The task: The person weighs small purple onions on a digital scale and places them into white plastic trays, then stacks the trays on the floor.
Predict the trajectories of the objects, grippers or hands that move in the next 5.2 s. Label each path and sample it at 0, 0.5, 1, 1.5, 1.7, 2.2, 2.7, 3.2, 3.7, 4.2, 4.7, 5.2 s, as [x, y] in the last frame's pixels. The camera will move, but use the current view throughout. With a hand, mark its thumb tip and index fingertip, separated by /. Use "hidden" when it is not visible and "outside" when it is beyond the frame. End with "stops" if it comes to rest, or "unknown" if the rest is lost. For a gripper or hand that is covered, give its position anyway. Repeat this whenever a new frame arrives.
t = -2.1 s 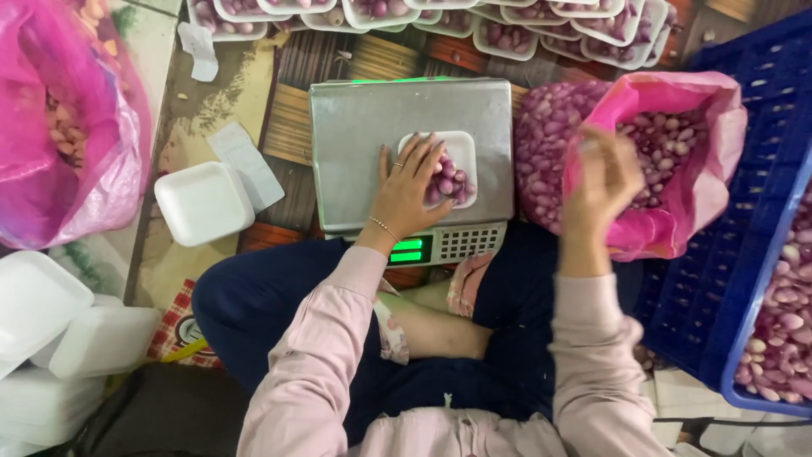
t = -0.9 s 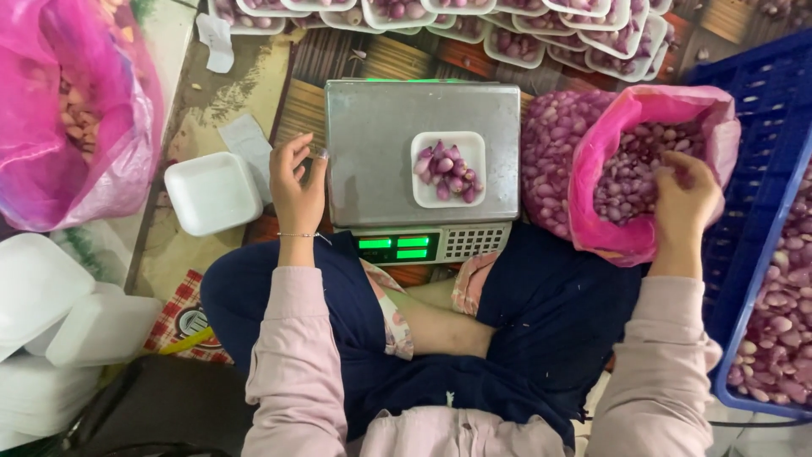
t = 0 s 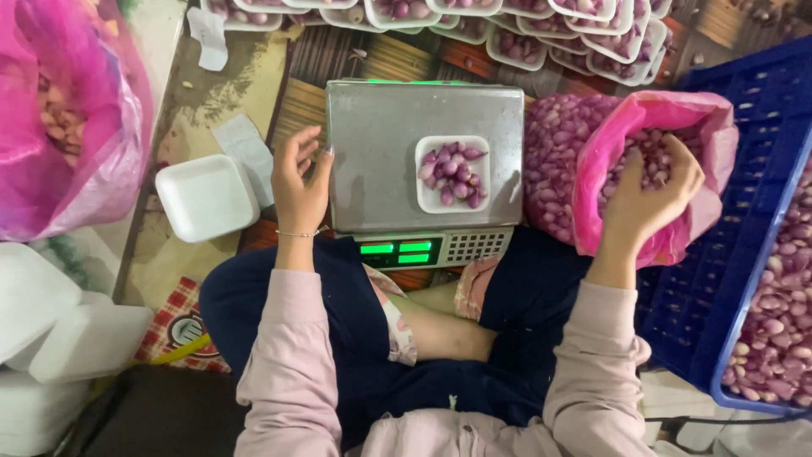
white foam tray: [453, 174] [449, 170] outside outside outside outside stops
white foam tray: [203, 198] [203, 198] [203, 198] [203, 198] [203, 198] [203, 198] [207, 177] [374, 150] [454, 155] stops
handful of purple onions: hidden hidden hidden hidden hidden hidden hidden hidden [560, 181] [632, 177] [565, 149] [454, 155]
left hand: [329, 149]/[318, 129] [313, 136]/[303, 121] [330, 134]/[326, 117] [331, 116]/[329, 105] [329, 116]/[327, 105] [296, 119]/[268, 99] [261, 182]/[168, 183] [417, 175]/[348, 126] [457, 174]/[403, 130] [365, 207]/[335, 158] [440, 199]/[441, 108] [445, 185]/[443, 105]
right hand: [630, 155]/[667, 140] [420, 187]/[461, 132] outside outside outside outside [575, 191]/[607, 146] [548, 209]/[560, 164] [540, 200]/[547, 164] [616, 174]/[633, 161] [551, 155]/[570, 132] [437, 163]/[442, 138]

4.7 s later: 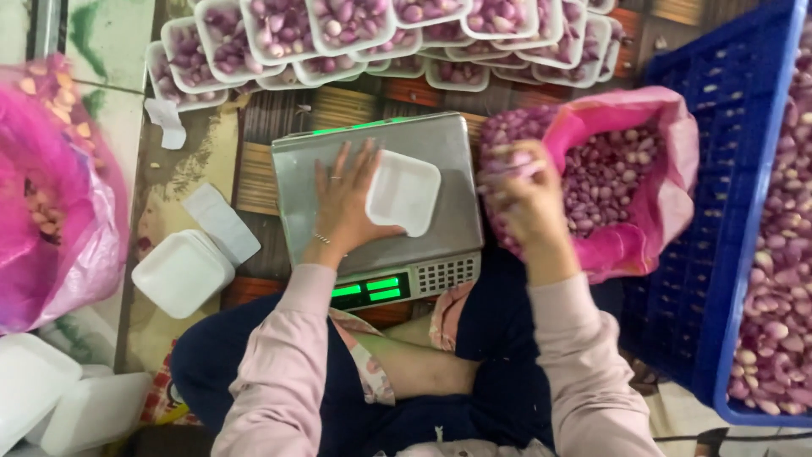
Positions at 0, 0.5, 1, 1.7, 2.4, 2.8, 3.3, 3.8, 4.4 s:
white foam tray: [403, 192] [403, 192] [403, 192] [403, 192] [403, 192] [403, 192] [399, 189] [416, 59] outside
handful of purple onions: [507, 171] [401, 193] [400, 198] [400, 198] [400, 198] [400, 198] [392, 190] [412, 59] outside
left hand: [400, 235]/[380, 151] [407, 218]/[385, 145] [419, 223]/[384, 158] [189, 224]/[182, 215] [224, 212]/[214, 201] [224, 205]/[216, 196] [213, 194]/[209, 186] [223, 192]/[225, 180] [235, 185]/[241, 174]
right hand: [494, 180]/[506, 155] [385, 203]/[383, 180] [493, 183]/[481, 164] [598, 193]/[596, 176] [414, 183]/[401, 164] [450, 178]/[434, 148] [368, 215]/[406, 150] [387, 89]/outside outside

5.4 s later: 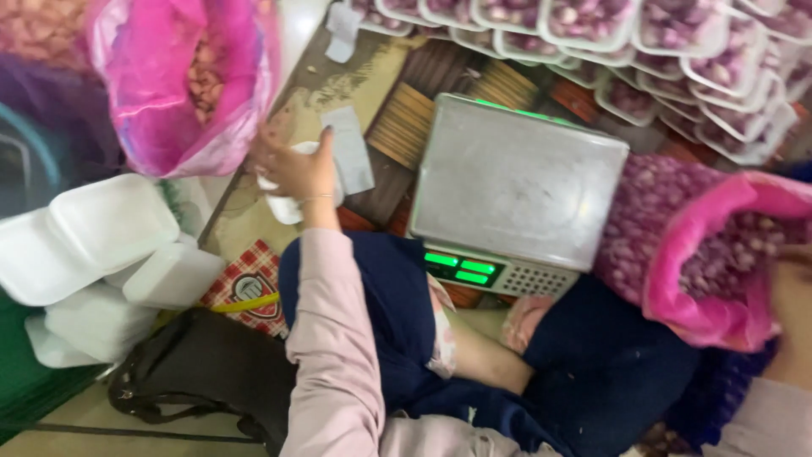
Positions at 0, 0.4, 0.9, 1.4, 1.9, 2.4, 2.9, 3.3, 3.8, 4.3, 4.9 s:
white foam tray: [298, 184] [289, 162] [276, 157] [501, 164] [535, 185] stops
handful of purple onions: hidden hidden hidden hidden [684, 247] [649, 206] [535, 186] stops
left hand: [332, 129]/[261, 121] [326, 168]/[250, 168] [316, 153]/[240, 165] [515, 195]/[470, 144] [483, 194]/[456, 136] [511, 230]/[549, 144] [520, 222]/[542, 139] [531, 227]/[555, 156] [339, 151]/[311, 120] [370, 151]/[357, 132] [376, 148]/[366, 132]
right hand: [746, 270]/[752, 257] [620, 236]/[673, 199] [608, 248]/[627, 209] [607, 254]/[626, 212] [680, 243]/[699, 230] [637, 206]/[663, 186] [533, 181]/[538, 171] [630, 178]/[625, 177] [648, 265]/[652, 248] [646, 265]/[657, 249] [569, 191]/[572, 171]

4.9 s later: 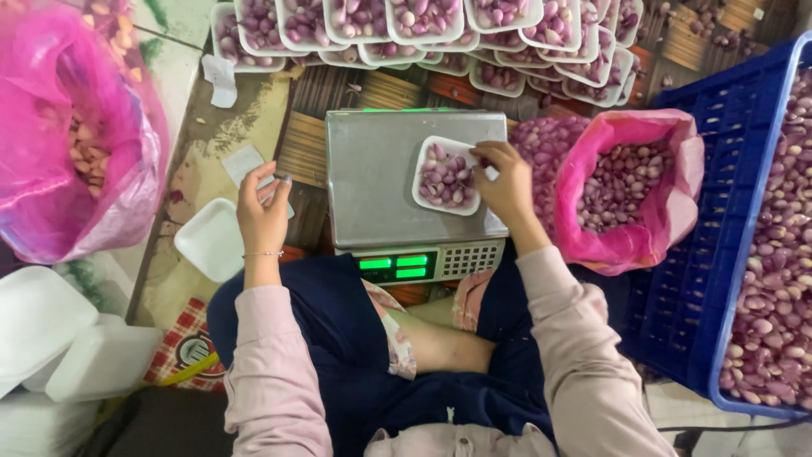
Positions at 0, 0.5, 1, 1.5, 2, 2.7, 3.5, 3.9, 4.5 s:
white foam tray: [448, 175] [444, 175] outside outside outside hidden hidden hidden hidden
white foam tray: [213, 239] [213, 239] [213, 239] [213, 239] [213, 239] [213, 239] [133, 243] [439, 177] [464, 175]
handful of purple onions: [447, 178] [441, 172] outside outside outside hidden hidden hidden hidden
left hand: [288, 178]/[275, 166] [292, 176]/[280, 163] [297, 164]/[294, 151] [309, 154]/[304, 143] [306, 155]/[302, 145] [293, 166]/[246, 148] [136, 248]/[123, 220] [461, 214]/[423, 148] [432, 238]/[406, 164]
right hand: [479, 171]/[476, 153] [410, 187]/[460, 136] outside outside outside [619, 207]/[612, 191] [540, 209]/[559, 170] [535, 204]/[549, 173] [603, 194]/[625, 178]

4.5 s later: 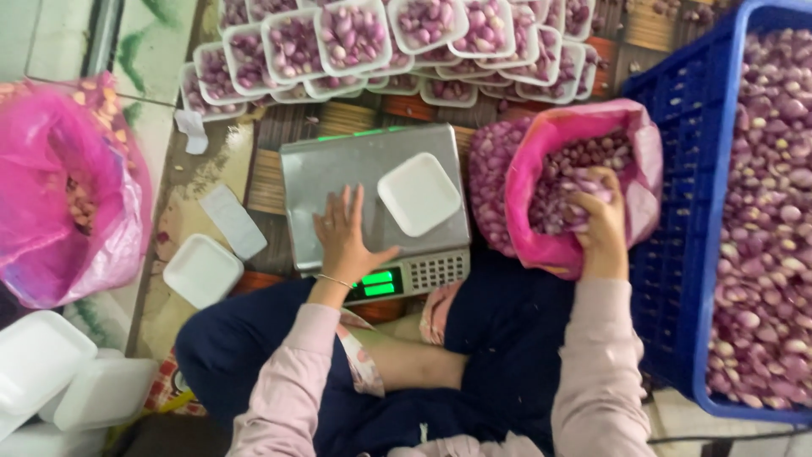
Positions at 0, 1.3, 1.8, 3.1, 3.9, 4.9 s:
white foam tray: [419, 194] [419, 194] [419, 194] [419, 194] [418, 189] [433, 20]
handful of purple onions: [586, 201] [427, 190] [427, 190] [427, 190] [423, 188] [434, 19]
left hand: [398, 253]/[361, 185] [421, 231]/[409, 158] [239, 213]/[186, 182] [262, 224]/[242, 211] [264, 221]/[247, 208] [269, 210]/[261, 197]
right hand: [568, 193]/[587, 174] [510, 168]/[509, 158] [545, 218]/[543, 199] [466, 211]/[469, 194] [416, 204]/[447, 171] [410, 41]/outside

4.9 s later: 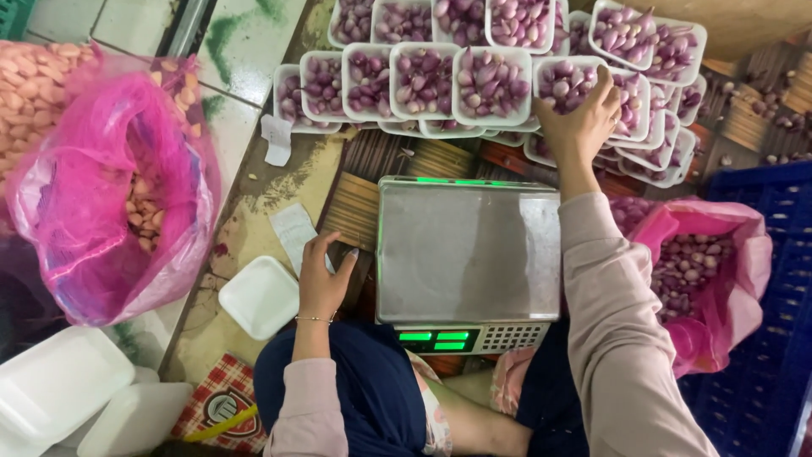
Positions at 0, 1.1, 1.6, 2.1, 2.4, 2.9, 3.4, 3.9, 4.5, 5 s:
white foam tray: [260, 296] [262, 285] [349, 248] [504, 255] stops
handful of purple onions: hidden hidden hidden [601, 283] [608, 260] [685, 267] [495, 256] [502, 255] stops
left hand: [353, 252]/[341, 234] [285, 321]/[219, 261] [371, 289]/[307, 236] [492, 299]/[467, 232] [411, 313]/[382, 258] [452, 305]/[441, 251] [485, 300]/[479, 227] [490, 298]/[482, 235] [413, 292]/[379, 243] [367, 255]/[340, 226]
right hand: [539, 104]/[604, 69] [623, 288]/[637, 238] [585, 293]/[594, 247] [584, 306]/[591, 262] [594, 278]/[609, 250] [650, 270]/[673, 260] [483, 265]/[490, 248] [658, 262]/[669, 252] [589, 291]/[594, 263] [704, 282]/[721, 277]

